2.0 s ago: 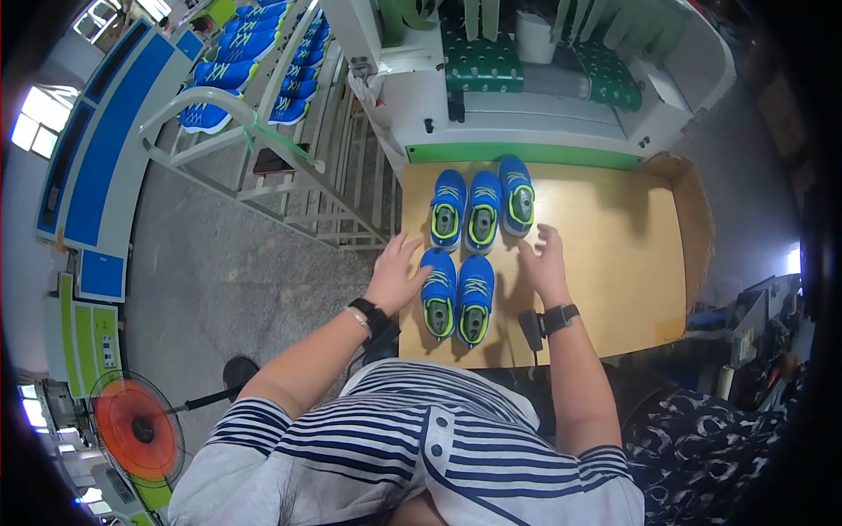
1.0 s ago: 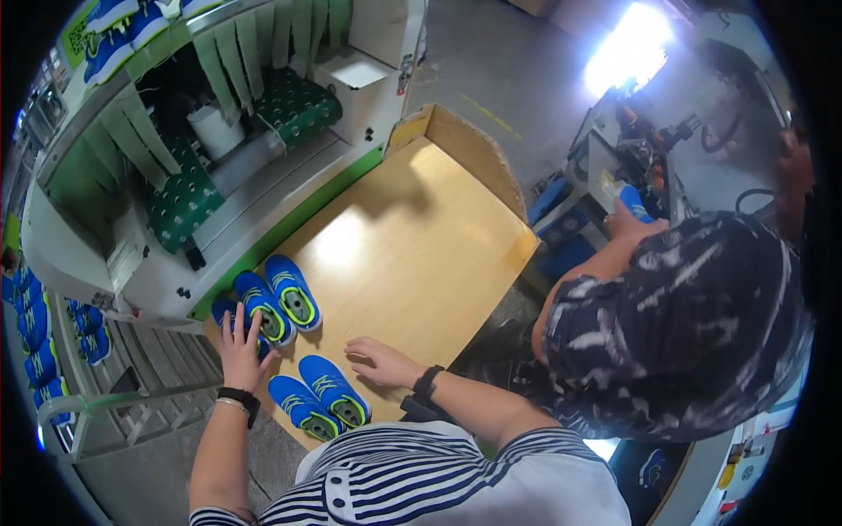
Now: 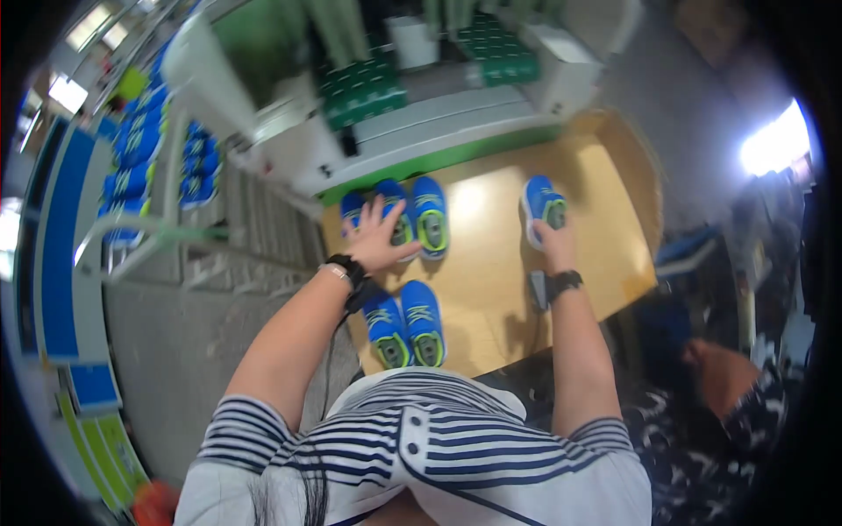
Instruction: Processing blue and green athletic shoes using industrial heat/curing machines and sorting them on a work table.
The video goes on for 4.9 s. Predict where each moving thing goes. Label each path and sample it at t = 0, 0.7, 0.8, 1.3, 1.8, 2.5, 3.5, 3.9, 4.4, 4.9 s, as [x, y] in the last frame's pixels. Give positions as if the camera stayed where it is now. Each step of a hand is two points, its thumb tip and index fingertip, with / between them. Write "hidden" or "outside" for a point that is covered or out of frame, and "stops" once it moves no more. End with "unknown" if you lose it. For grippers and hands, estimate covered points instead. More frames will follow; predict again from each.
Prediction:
blue and green athletic shoe: [429, 217] [339, 74] [338, 80] [309, 58] [309, 58] [309, 58] [309, 58] hidden hidden hidden
blue and green athletic shoe: [543, 210] [442, 217] [469, 182] [480, 34] [450, 26] [450, 26] hidden hidden hidden hidden
left hand: [416, 250]/[395, 200] [361, 79]/[315, 73] [360, 114]/[314, 89] [398, 246]/[389, 210] [385, 247]/[375, 212] [404, 204]/[399, 184] [386, 231]/[380, 202] [385, 219]/[379, 191] [390, 195]/[385, 173] [380, 217]/[375, 193]
right hand: [526, 225]/[548, 213] [451, 226]/[465, 198] [485, 198]/[501, 166] [488, 72]/[502, 41] [476, 339]/[487, 313] [370, 472]/[371, 474] [361, 498]/[363, 496] [359, 485]/[362, 483] [363, 463]/[363, 463] [361, 473]/[361, 473]

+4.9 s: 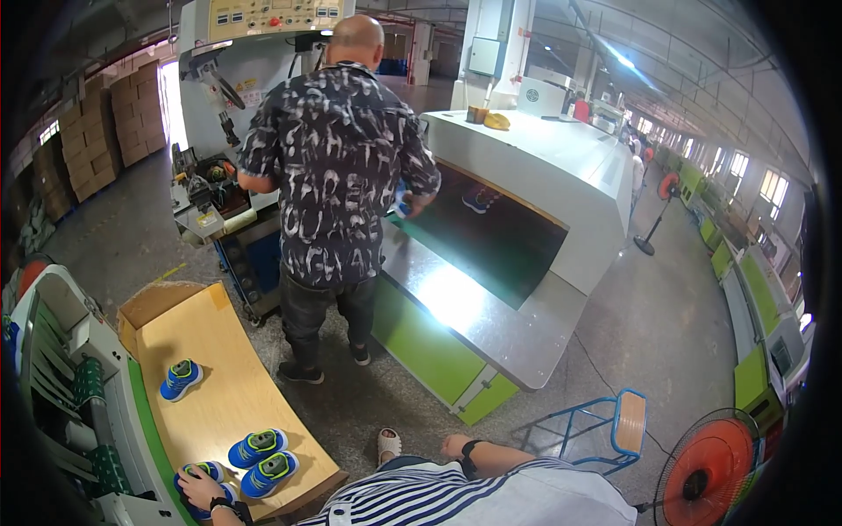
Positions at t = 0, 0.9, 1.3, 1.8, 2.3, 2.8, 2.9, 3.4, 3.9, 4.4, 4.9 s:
left hand: [190, 467]/[178, 471] [206, 480]/[192, 484] [213, 479]/[198, 483] [219, 483]/[204, 487] [209, 481]/[194, 486] [199, 460]/[185, 464] [200, 458]/[186, 462] [192, 461]/[181, 467] [194, 468]/[181, 466] [195, 454]/[182, 457] [201, 463]/[186, 464]
right hand: [440, 454]/[444, 454] [471, 454]/[476, 455] [474, 452]/[476, 450] [478, 453]/[480, 452] [478, 453]/[481, 453] [480, 440]/[484, 441] [482, 437]/[484, 439] [475, 448]/[475, 446] [435, 453]/[440, 452] [429, 440]/[433, 442] [218, 364]/[213, 352]

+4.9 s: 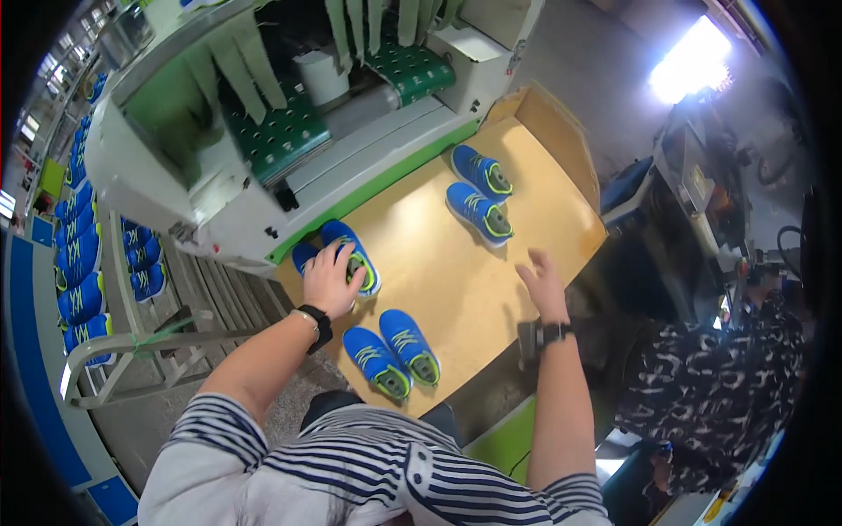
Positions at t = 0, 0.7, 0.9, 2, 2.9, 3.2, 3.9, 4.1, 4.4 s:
blue and green athletic shoe: [478, 213] [523, 283] [527, 225] [389, 37] [389, 37] [389, 37] hidden hidden hidden
blue and green athletic shoe: [480, 172] [475, 172] [464, 175] [264, 100] [264, 100] [264, 100] hidden hidden hidden
left hand: [363, 270]/[353, 247] [496, 185]/[476, 165] [463, 183]/[453, 151] [351, 281]/[342, 250] [369, 259]/[354, 234] stops
right hand: [519, 271]/[532, 256] [521, 302]/[544, 285] [529, 248]/[551, 229] [485, 507]/[492, 503] [453, 471]/[455, 470] [447, 472]/[451, 472] [445, 473]/[448, 474] [448, 473]/[450, 474] [452, 473]/[453, 472]

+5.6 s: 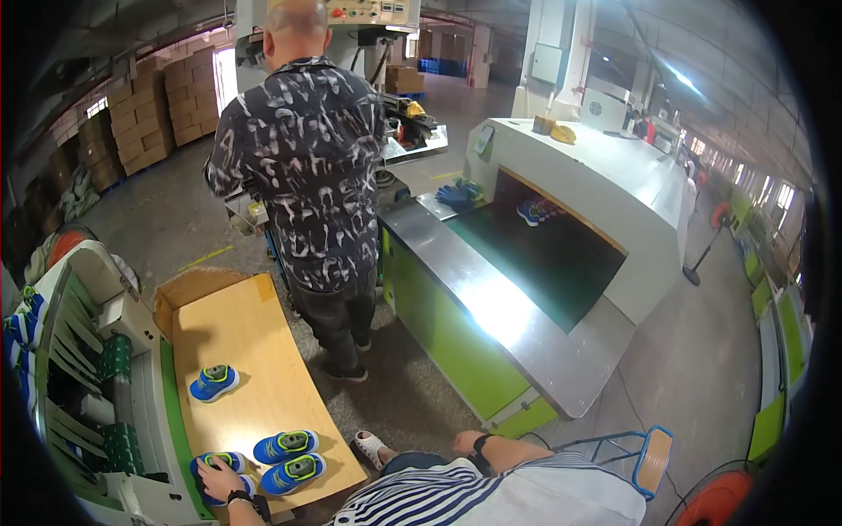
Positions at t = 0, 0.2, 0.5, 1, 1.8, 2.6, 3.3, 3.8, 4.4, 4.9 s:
blue and green athletic shoe: [214, 383] [214, 383] [214, 383] [214, 383] [214, 383] [205, 392] [90, 437] stops
blue and green athletic shoe: hidden hidden hidden hidden [208, 351] [206, 353] [88, 352] stops
left hand: [212, 458]/[196, 461] [221, 460]/[205, 463] [227, 462]/[210, 464] [213, 454]/[198, 452] [212, 453]/[193, 454] [217, 373]/[195, 393] [108, 425]/[83, 430] [216, 465]/[196, 459] [209, 460]/[191, 454] [235, 465]/[192, 450]
right hand: [453, 452]/[455, 450] [458, 450]/[459, 446] [456, 449]/[459, 446] [460, 452]/[462, 446] [440, 432]/[442, 431] [228, 367]/[218, 344] [134, 368]/[114, 337] [477, 405]/[483, 404] [441, 437]/[443, 431] [467, 457]/[467, 454]

